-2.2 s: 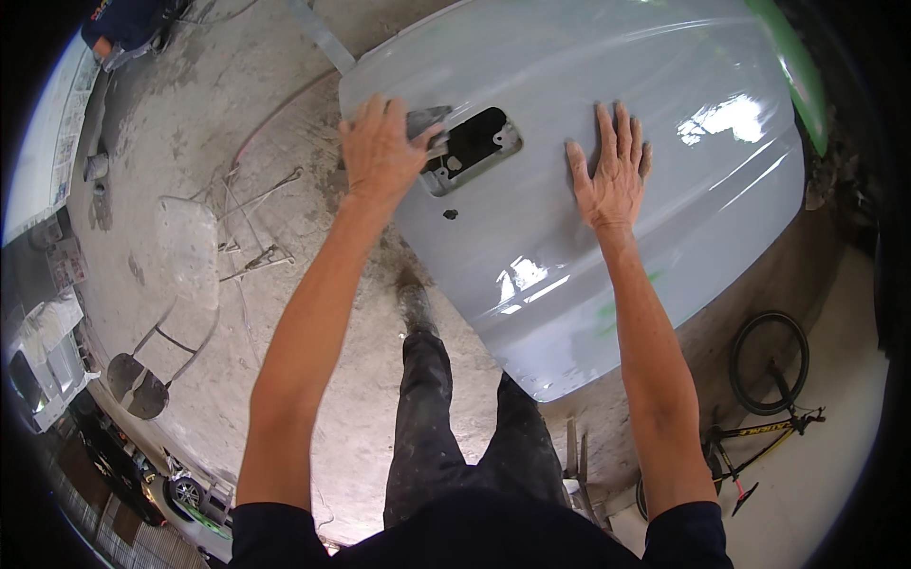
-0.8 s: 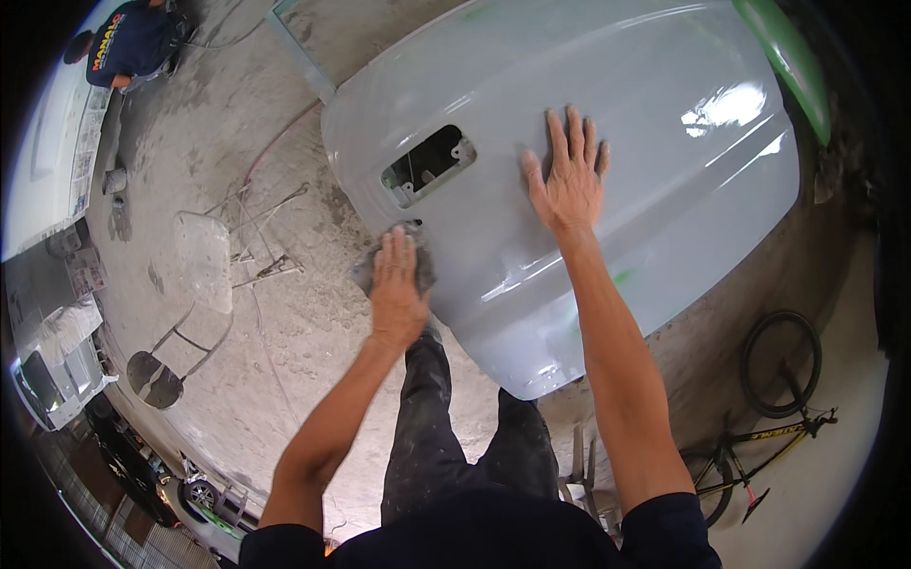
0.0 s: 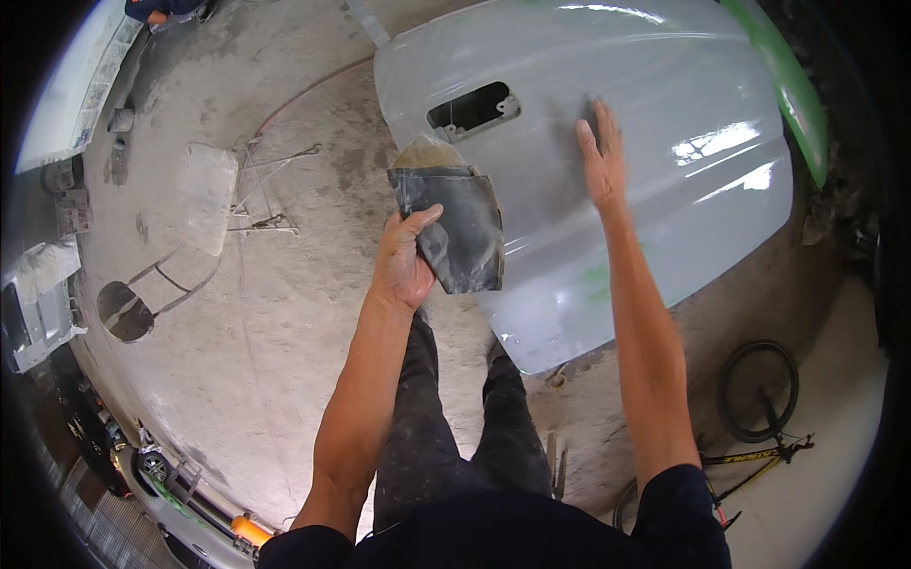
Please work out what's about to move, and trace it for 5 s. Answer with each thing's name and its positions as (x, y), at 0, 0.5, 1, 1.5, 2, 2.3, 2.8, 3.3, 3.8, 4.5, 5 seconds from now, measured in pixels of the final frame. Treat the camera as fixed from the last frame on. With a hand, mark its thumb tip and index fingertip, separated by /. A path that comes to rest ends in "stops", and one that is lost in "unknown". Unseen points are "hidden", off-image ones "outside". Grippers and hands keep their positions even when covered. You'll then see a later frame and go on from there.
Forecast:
dark gray sandpaper with yellowish backing pad: (450, 220) (490, 284) (503, 278) (427, 163) (657, 153) (474, 229) (572, 132) (565, 96) (683, 98) (479, 140) (543, 123)
left hand: (431, 197)/(442, 189) (492, 263)/(478, 275) (468, 271)/(487, 304) (385, 306)/(398, 314) (441, 200)/(432, 169) (449, 199)/(441, 155) (449, 198)/(434, 154) (477, 182)/(452, 141) (478, 183)/(458, 142) (452, 234)/(451, 201) (462, 237)/(457, 197)
right hand: (567, 126)/(595, 96) (516, 263)/(542, 232) (507, 294)/(510, 265) (424, 205)/(414, 151) (621, 155)/(659, 137) (433, 246)/(469, 214) (535, 132)/(574, 107) (528, 113)/(562, 80) (660, 98)/(681, 82) (487, 183)/(475, 140) (528, 145)/(524, 117)

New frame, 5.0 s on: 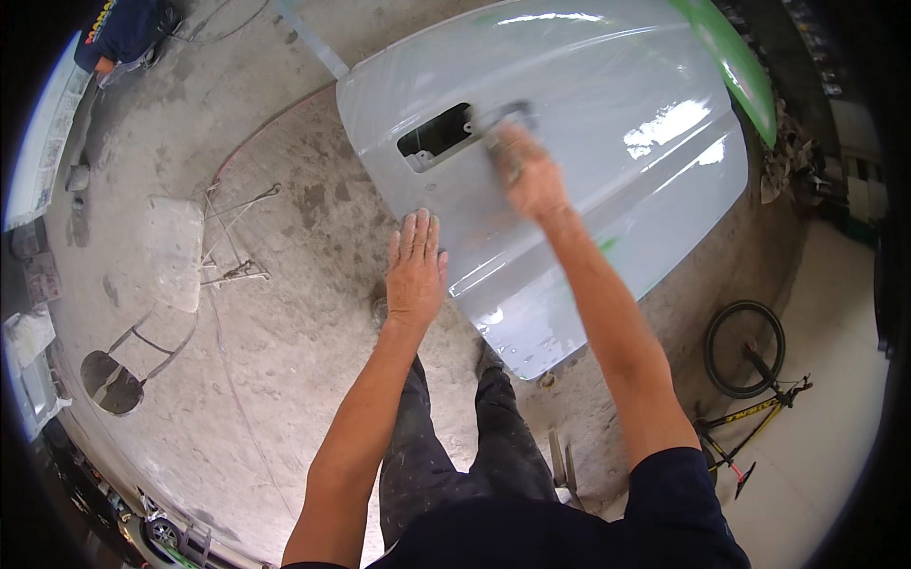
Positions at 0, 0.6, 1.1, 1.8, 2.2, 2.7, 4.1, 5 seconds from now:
dark gray sandpaper with yellowish backing pad: (508, 138) (535, 137) (408, 203) (615, 148) (480, 227) (631, 388) (482, 306) (465, 312)
left hand: (443, 259)/(434, 221) (459, 260)/(437, 221) (374, 354)/(352, 328) (385, 311)/(368, 279) (452, 303)/(458, 265) (566, 261)/(571, 220) (470, 328)/(498, 284) (459, 323)/(493, 282)
right hand: (497, 161)/(489, 134) (517, 159)/(524, 128) (400, 235)/(392, 195) (582, 156)/(604, 136) (465, 257)/(488, 218) (636, 392)/(621, 382) (642, 227)/(664, 215) (633, 223)/(654, 206)

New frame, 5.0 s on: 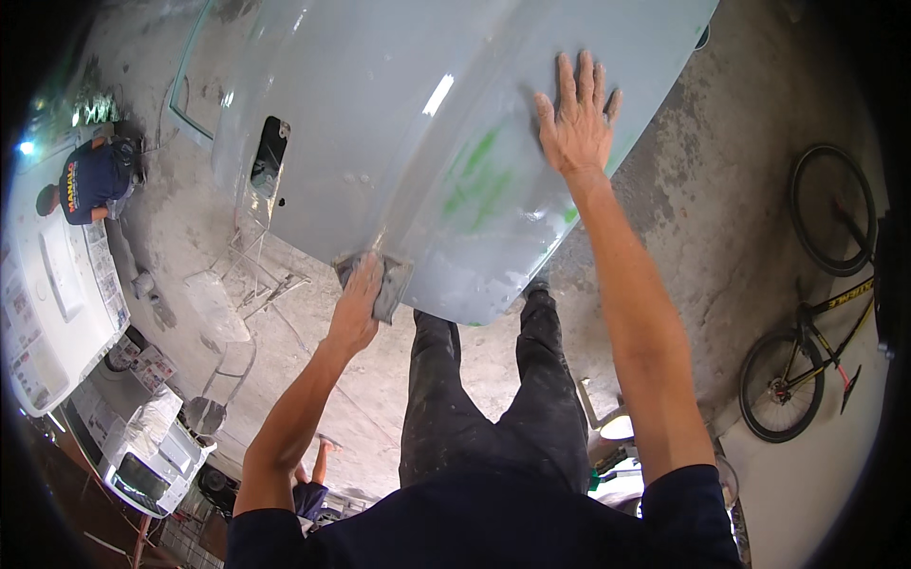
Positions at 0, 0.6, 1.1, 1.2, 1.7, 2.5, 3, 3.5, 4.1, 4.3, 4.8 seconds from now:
dark gray sandpaper with yellowish backing pad: (372, 283) (417, 194) (510, 35) (479, 90) (489, 56) (507, 29) (383, 251) outside outside outside (290, 374)
left hand: (377, 293)/(386, 245) (428, 215)/(431, 166) (519, 79)/(511, 31) (489, 134)/(478, 82) (489, 101)/(487, 64) (514, 68)/(512, 19) (387, 268)/(403, 220) outside (513, 15)/outside (499, 30)/outside (298, 389)/(292, 368)
right hand: (534, 94)/(562, 55) (536, 94)/(562, 56) (552, 94)/(586, 56) (545, 94)/(584, 56) (527, 99)/(574, 56) (530, 113)/(599, 61) (520, 113)/(593, 60) (519, 116)/(590, 60) (524, 105)/(586, 56) (527, 101)/(585, 56) (441, 110)/(494, 62)

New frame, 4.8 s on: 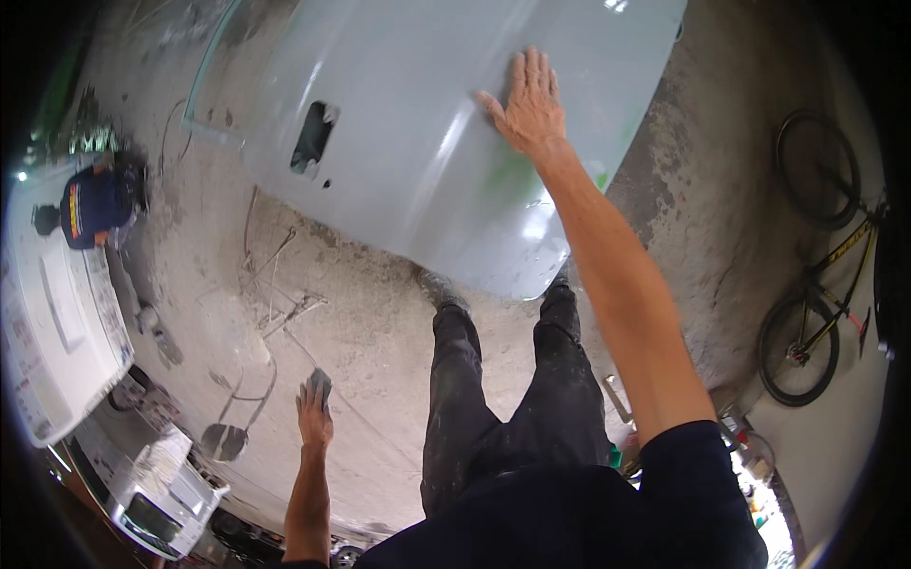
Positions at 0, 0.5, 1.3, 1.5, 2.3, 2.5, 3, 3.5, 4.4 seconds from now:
dark gray sandpaper with yellowish backing pad: (319, 388) (336, 432) (331, 292) (404, 231) (494, 121) (415, 257) (461, 179) (538, 50) (342, 468)
left hand: (328, 404)/(321, 382) (334, 438)/(323, 425) (334, 309)/(332, 293) (415, 269)/(397, 222) (501, 155)/(498, 107) (443, 276)/(441, 226) (478, 200)/(475, 153) (549, 69)/(536, 29) (338, 466)/(328, 456)
right hand: (479, 95)/(520, 55) (402, 248)/(441, 200) (462, 221)/(483, 172) (481, 232)/(495, 183) (543, 149)/(578, 109) (539, 151)/(575, 109) (540, 151)/(572, 109) (543, 148)/(571, 108) (454, 257)/(491, 213)

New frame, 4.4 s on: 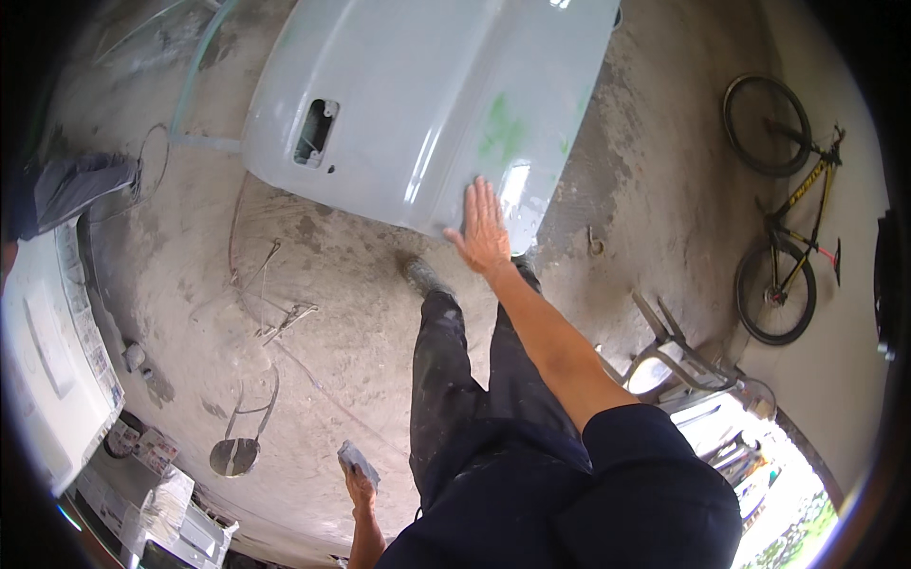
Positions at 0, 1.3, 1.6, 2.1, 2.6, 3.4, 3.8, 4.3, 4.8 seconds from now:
dark gray sandpaper with yellowish backing pad: (359, 464) (379, 360) (442, 287) (552, 39) outside outside outside (574, 5) hidden
left hand: (355, 461)/(342, 455) (382, 354)/(354, 352) (444, 289)/(413, 288) (566, 46)/(537, 38) outside outside outside (584, 10)/(575, 14) (554, 31)/(545, 41)
right hand: (447, 228)/(474, 186) (636, 336)/(638, 332) (677, 242)/(678, 233) (748, 135)/(745, 135) (745, 93)/(742, 98) unknown

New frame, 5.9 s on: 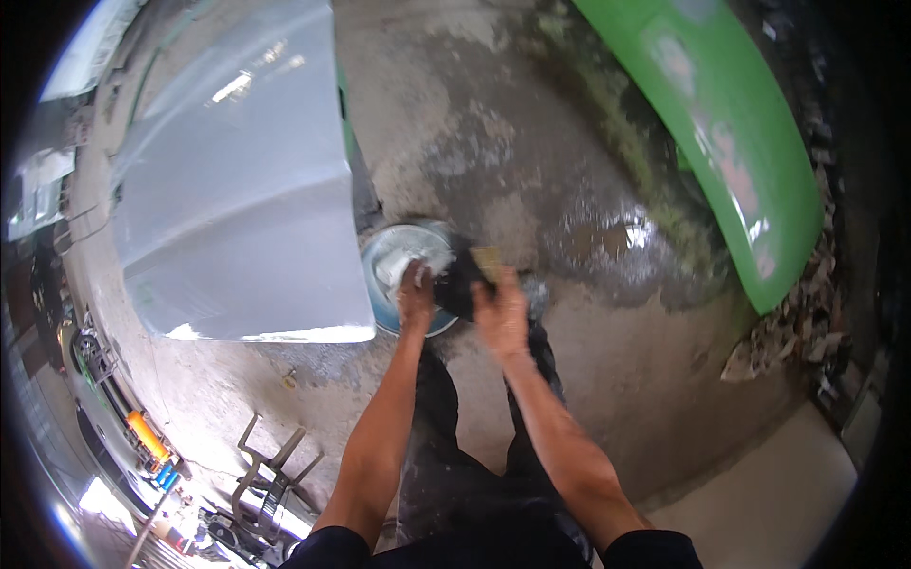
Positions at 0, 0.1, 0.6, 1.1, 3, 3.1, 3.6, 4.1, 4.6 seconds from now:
dark gray sandpaper with yellowish backing pad: (467, 277) (540, 251) (705, 270) outside outside outside outside outside outside
left hand: (425, 271)/(420, 261) (449, 262)/(444, 245) (279, 193)/(256, 174) (234, 97)/(210, 114) unknown
right hand: (475, 292)/(482, 270) (534, 271)/(549, 245) (709, 276)/(722, 264) outside outside outside outside outside outside

